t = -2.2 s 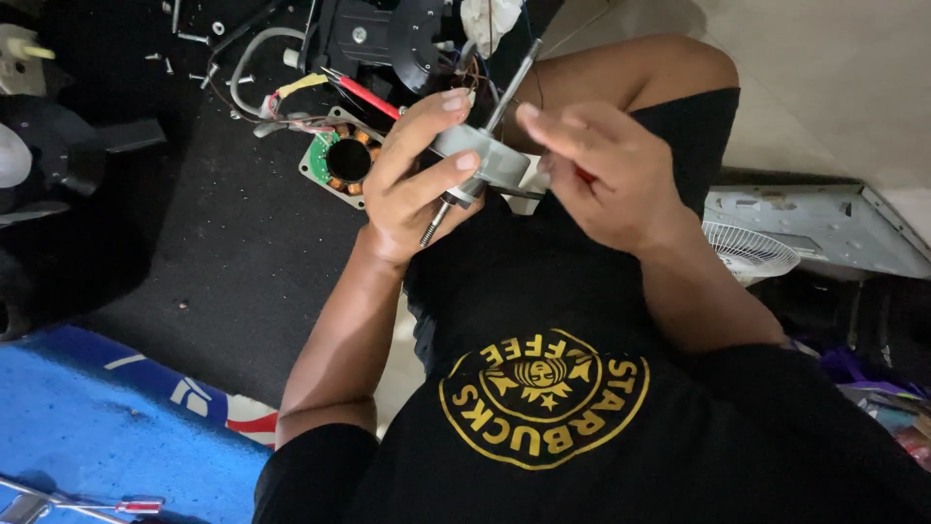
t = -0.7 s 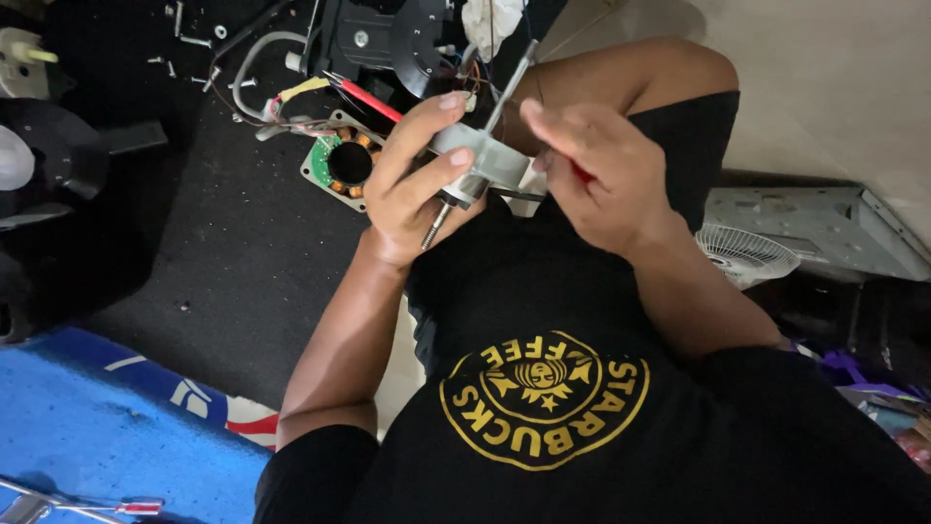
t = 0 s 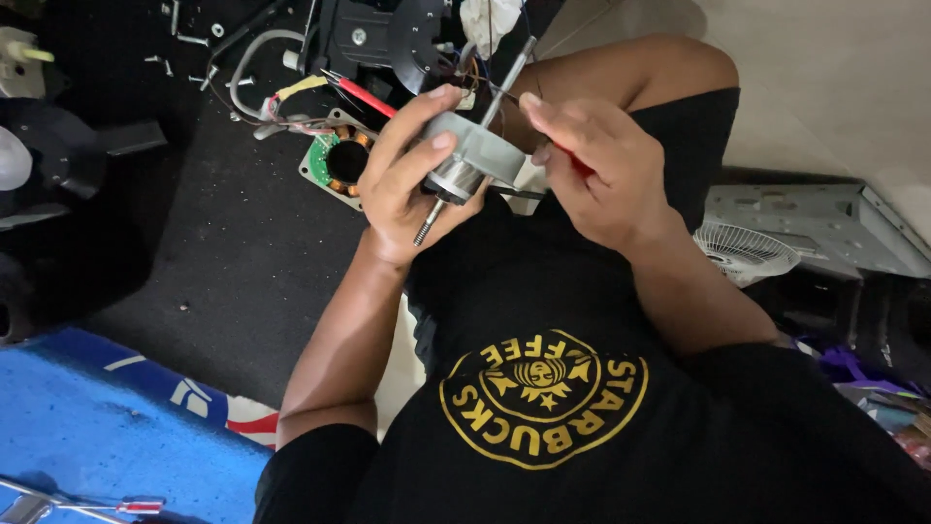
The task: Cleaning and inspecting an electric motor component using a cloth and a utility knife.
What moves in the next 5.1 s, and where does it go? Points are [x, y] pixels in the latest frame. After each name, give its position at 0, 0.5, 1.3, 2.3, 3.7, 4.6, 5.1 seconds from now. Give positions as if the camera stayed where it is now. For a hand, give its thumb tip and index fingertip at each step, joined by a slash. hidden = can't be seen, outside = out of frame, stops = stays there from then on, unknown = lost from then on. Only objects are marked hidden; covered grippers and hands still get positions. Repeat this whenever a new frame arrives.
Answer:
motor rotor with shaft and grey end cap: [473, 151] [470, 149] [466, 147] [462, 142] [451, 136] [452, 138] [462, 146]
red utility knife: [575, 162] [571, 161] [566, 159] [561, 154] [551, 154] [554, 150] [563, 155]
left hand: [494, 177]/[450, 136] [493, 175]/[440, 126] [493, 174]/[433, 122] [488, 174]/[419, 110] [480, 173]/[400, 94] [478, 173]/[403, 100] [481, 176]/[431, 126]
right hand: [551, 150]/[527, 107] [545, 151]/[525, 109] [542, 148]/[521, 106] [537, 150]/[522, 108] [527, 147]/[518, 110] [525, 144]/[518, 106] [533, 149]/[524, 108]

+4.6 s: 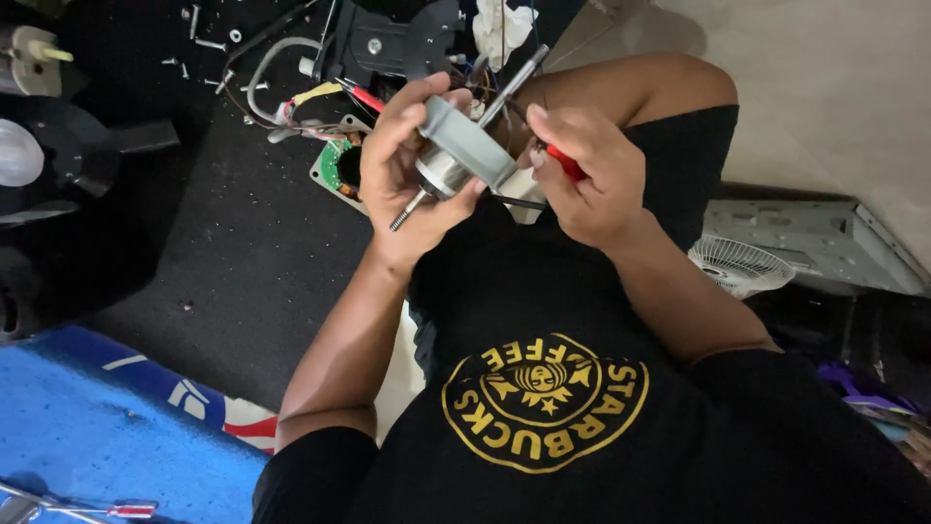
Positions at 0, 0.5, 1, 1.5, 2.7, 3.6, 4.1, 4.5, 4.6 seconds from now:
motor rotor with shaft and grey end cap: [464, 146] [473, 154] [475, 152] [476, 154] [477, 149] [489, 160] [496, 162] stops
red utility knife: [561, 160] [570, 165] [571, 162] [569, 161] [568, 156] [572, 169] [576, 170] [582, 157] [575, 171]
left hand: [487, 180]/[420, 108] [490, 183]/[446, 134] [491, 188]/[449, 131] [495, 185]/[452, 131] [494, 184]/[448, 128] [504, 183]/[480, 153] [498, 175]/[493, 161] stops
right hand: [533, 154]/[529, 117] [541, 159]/[534, 119] [543, 157]/[538, 120] [541, 159]/[533, 118] [540, 155]/[534, 114] [551, 162]/[536, 117] [557, 161]/[540, 115] [562, 154]/[547, 106] [558, 163]/[538, 117]

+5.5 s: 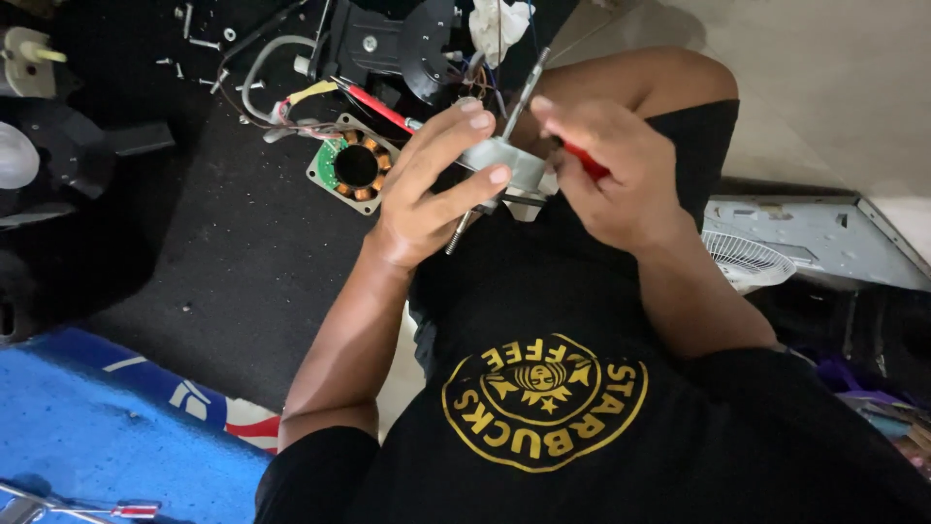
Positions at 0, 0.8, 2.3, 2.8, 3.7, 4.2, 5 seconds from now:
motor rotor with shaft and grey end cap: [502, 163] [489, 158] [481, 150] [479, 152] [470, 142] stops
left hand: [506, 183]/[510, 167] [509, 174]/[480, 147] [501, 179]/[462, 136] [501, 178]/[456, 131] [494, 172]/[429, 114] [491, 173]/[418, 112] [494, 172]/[426, 113]
right hand: [562, 157]/[540, 110] [551, 155]/[534, 108] [545, 152]/[537, 107] [546, 152]/[538, 106] [544, 150]/[533, 108] stops

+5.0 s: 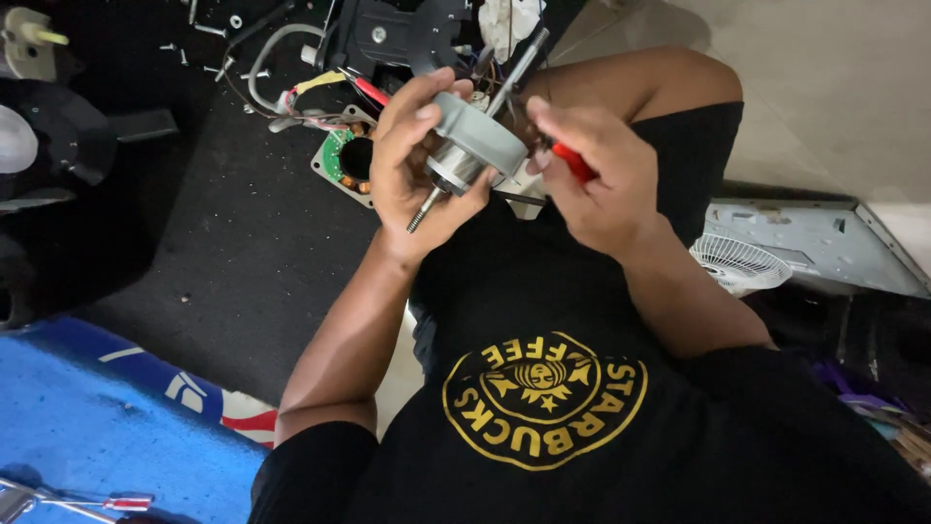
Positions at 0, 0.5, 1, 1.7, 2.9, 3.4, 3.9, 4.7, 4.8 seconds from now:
left hand: [497, 170]/[433, 107] [503, 173]/[452, 123] [505, 176]/[461, 126] [503, 176]/[463, 128] [496, 170]/[424, 93] [490, 168]/[421, 82] [485, 165]/[420, 78] [497, 171]/[446, 108] [494, 173]/[447, 109]

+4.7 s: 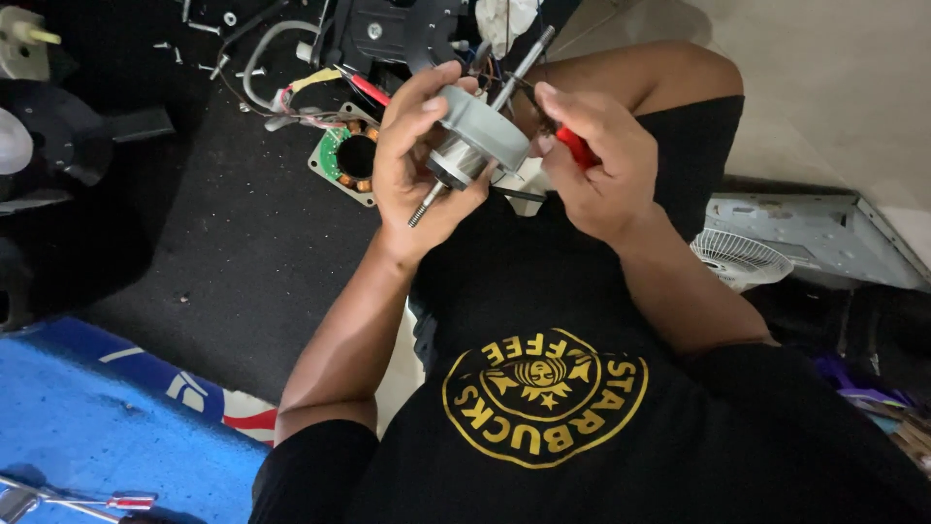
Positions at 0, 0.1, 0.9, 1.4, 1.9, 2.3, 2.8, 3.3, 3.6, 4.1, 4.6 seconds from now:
motor rotor with shaft and grey end cap: [477, 132] [477, 132] [481, 134] [483, 139] [490, 145] [492, 147] [490, 149] [487, 141] [475, 128] [424, 101] [414, 100]
red utility knife: [573, 146] [568, 153] [573, 156] [577, 154] [580, 155] [586, 147] [585, 146] [578, 153] [580, 135] outside outside
left hand: [494, 168]/[442, 105] [491, 170]/[443, 106] [489, 170]/[447, 107] [492, 175]/[456, 120] [501, 168]/[472, 132] [501, 165]/[479, 134] [503, 160]/[483, 136] [498, 178]/[456, 115] [494, 169]/[433, 99] [461, 134]/[362, 57] [454, 136]/[347, 56]
right hand: [541, 142]/[544, 103] [539, 146]/[542, 106] [545, 148]/[541, 105] [550, 151]/[544, 103] [558, 149]/[546, 101] [558, 147]/[545, 100] [554, 148]/[544, 99] [554, 148]/[547, 100] [557, 133]/[557, 81] outside [527, 35]/[545, 30]

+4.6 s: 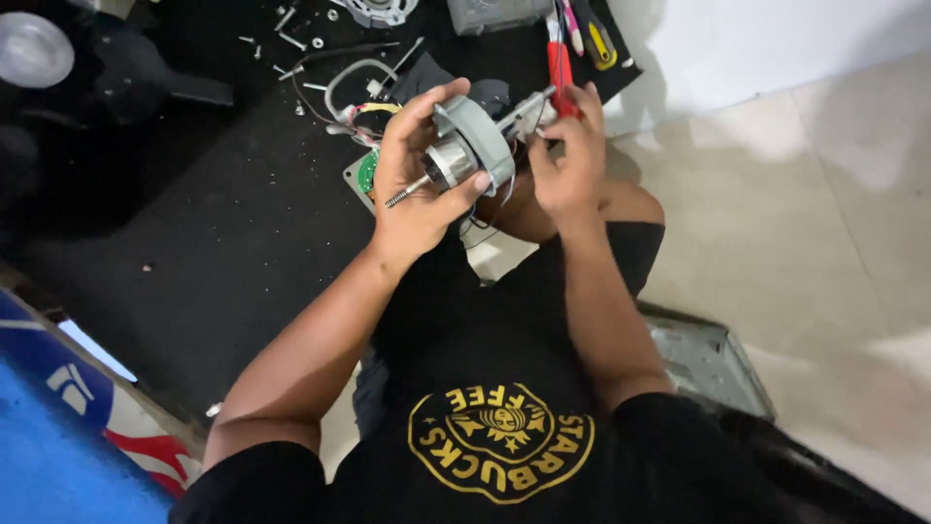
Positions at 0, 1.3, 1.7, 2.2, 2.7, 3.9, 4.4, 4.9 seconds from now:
motor rotor with shaft and grey end cap: [468, 147] [468, 171] [469, 166] [466, 187] [458, 200] [458, 196] [303, 174] [280, 180]
red utility knife: [560, 65] [585, 125] stops
crumpled white cloth: [529, 116] [513, 176] [523, 183] [513, 197] [531, 176] [538, 204] [557, 170] [560, 169]
left hand: [483, 184]/[438, 98] [463, 207]/[468, 124] [469, 202]/[457, 129] [472, 223]/[466, 151] [466, 232]/[463, 160] [470, 215]/[460, 145] [305, 191]/[277, 139] [287, 164]/[242, 131]
right hand: [533, 142]/[548, 142] [508, 179]/[521, 174] [509, 167]/[517, 166] [495, 203]/[513, 199] [534, 188]/[536, 175] [512, 212]/[516, 204] [542, 174]/[541, 161] [543, 176]/[545, 153]

